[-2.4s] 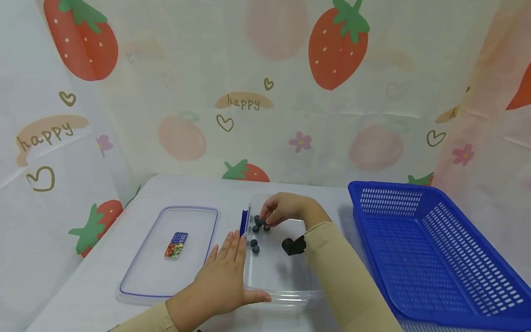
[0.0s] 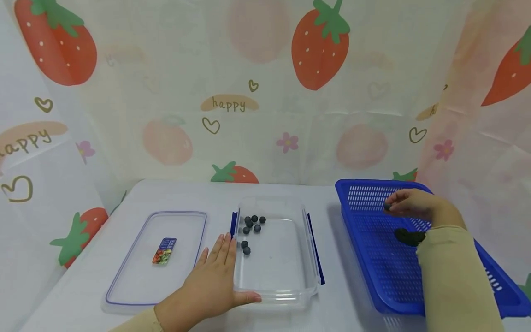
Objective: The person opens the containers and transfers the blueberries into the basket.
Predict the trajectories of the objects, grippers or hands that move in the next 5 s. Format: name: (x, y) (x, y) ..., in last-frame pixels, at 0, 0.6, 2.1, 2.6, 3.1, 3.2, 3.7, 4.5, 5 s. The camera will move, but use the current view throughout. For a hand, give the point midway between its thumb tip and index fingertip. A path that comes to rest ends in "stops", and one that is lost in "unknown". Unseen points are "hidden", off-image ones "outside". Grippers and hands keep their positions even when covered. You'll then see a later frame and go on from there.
blueberry: (387, 207) (380, 221) stops
blueberry: (244, 244) (244, 244) (244, 244) (244, 244) (244, 244) (244, 244) (245, 242) (245, 222) (276, 189)
right hand: (377, 205) (381, 209) (281, 188) (248, 209) (245, 229) (246, 233) (247, 235) (244, 219) (274, 190)

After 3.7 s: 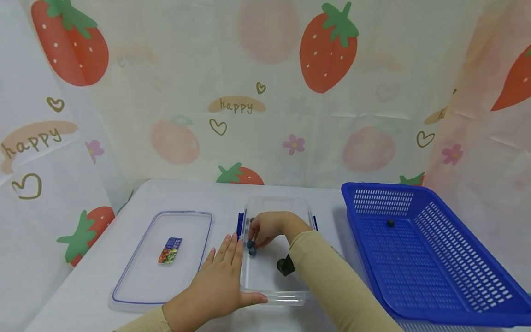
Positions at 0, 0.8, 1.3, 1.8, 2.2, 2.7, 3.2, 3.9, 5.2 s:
blueberry: (251, 244) (250, 223) (283, 191) (350, 183) (382, 192) (398, 211) (405, 222) (363, 227) hidden
right hand: (252, 237) (250, 221) (280, 193) (341, 185) (370, 192) (387, 210) (393, 218) (384, 202) (274, 197)

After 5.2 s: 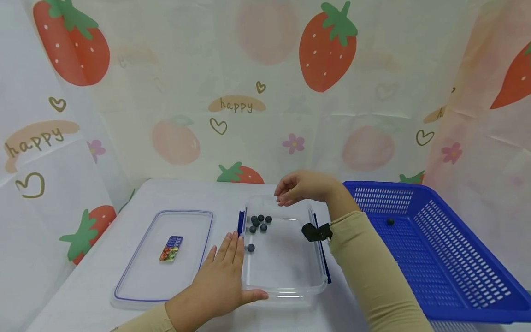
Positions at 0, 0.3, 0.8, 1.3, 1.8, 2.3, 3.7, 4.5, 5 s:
blueberry: (251, 247) (251, 247) (251, 247) (251, 247) (251, 244) (249, 241) (325, 185) (391, 195) (400, 210)
right hand: (274, 196) (256, 213) (250, 233) (253, 241) (250, 238) (249, 236) (317, 186) (378, 196) (389, 210)

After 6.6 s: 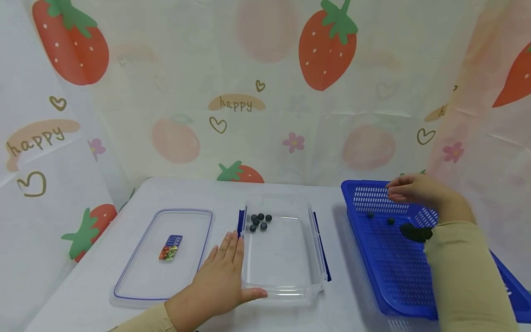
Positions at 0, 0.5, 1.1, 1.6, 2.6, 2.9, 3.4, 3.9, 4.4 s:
blueberry: (263, 225) (263, 225) (263, 225) (263, 225) (263, 225) (264, 230) (266, 228) (261, 215) (293, 189)
right hand: (378, 187) (325, 182) (278, 194) (262, 205) (262, 221) (263, 225) (262, 223) (262, 209) (289, 187)

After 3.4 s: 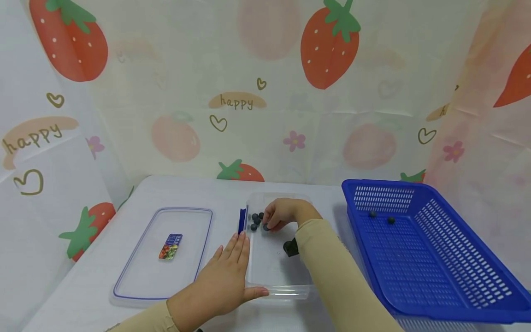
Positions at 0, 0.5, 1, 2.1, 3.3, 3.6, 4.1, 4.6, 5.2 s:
blueberry: (266, 227) (262, 214) (294, 188) (377, 194) (373, 226) stops
right hand: (263, 222) (262, 208) (290, 186) (365, 191) (385, 214) (384, 201) (352, 181) (298, 182) (257, 199)

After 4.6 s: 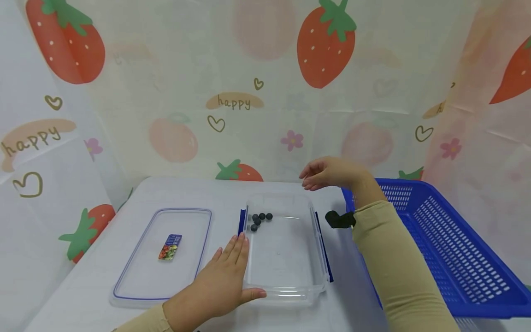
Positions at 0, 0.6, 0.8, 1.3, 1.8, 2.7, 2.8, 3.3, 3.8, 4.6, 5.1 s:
blueberry: (254, 227) (254, 227) (254, 227) (254, 227) (253, 228) (258, 216) (259, 207) (298, 180) (349, 182) (389, 207) (397, 220)
right hand: (296, 181) (256, 198) (253, 206) (254, 217) (254, 224) (256, 209) (257, 205) (293, 180) (339, 183) (378, 206) (386, 218)

